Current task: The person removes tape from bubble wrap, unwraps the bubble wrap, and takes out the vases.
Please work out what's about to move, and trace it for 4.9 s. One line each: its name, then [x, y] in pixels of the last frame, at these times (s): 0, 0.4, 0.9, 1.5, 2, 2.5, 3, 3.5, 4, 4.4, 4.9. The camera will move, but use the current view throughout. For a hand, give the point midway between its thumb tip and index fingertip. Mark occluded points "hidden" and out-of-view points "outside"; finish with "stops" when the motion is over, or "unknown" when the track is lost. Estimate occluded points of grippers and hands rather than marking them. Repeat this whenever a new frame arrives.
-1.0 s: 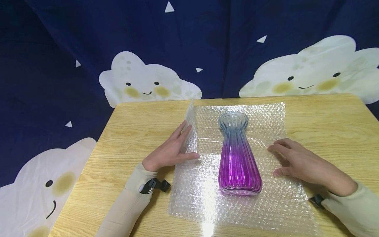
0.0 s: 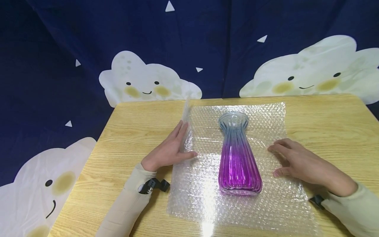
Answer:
left hand: [194, 138] [191, 139] [190, 140] [188, 139] [186, 138] [183, 138] [179, 137] [175, 137] [172, 137] [171, 137] [169, 137]

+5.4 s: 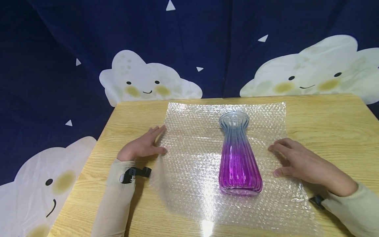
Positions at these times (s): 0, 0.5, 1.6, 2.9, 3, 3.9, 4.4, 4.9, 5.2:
left hand: [167, 137] [163, 137] [166, 125] [192, 132] [194, 133] [199, 141] [199, 143] [198, 144] [198, 146]

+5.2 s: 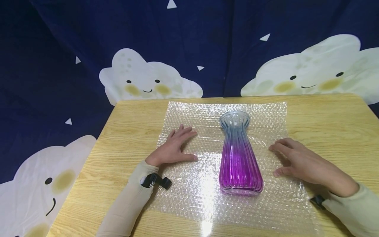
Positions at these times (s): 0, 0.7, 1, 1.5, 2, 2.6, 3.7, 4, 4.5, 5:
right hand: [271, 160] [271, 161] [271, 161] [271, 160] [270, 158] [271, 157] [267, 150] [272, 148] [271, 144] [263, 140]

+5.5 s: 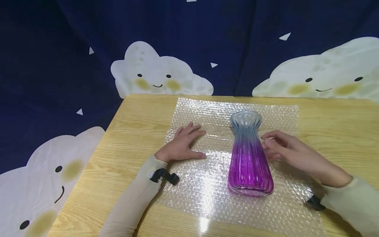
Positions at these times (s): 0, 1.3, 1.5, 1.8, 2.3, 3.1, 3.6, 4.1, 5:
right hand: [265, 140] [254, 135] [253, 134] [252, 135] [252, 135] [252, 130] [248, 129] [244, 132] [248, 129]

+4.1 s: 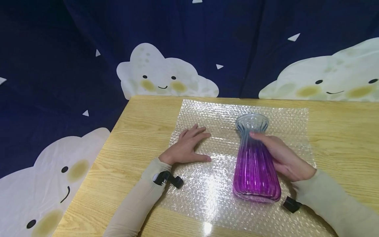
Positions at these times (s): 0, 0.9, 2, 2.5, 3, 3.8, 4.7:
blue and purple ribbed glass vase: [255, 160] [258, 160] [260, 160] [261, 161] stops
right hand: [250, 135] [254, 132] [256, 132] [258, 131] stops

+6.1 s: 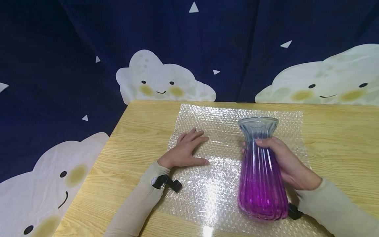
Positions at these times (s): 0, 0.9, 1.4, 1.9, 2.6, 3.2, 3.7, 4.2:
right hand: [254, 135] [253, 139] [251, 144] [252, 143] [257, 143] [260, 143] [259, 149] [258, 156]

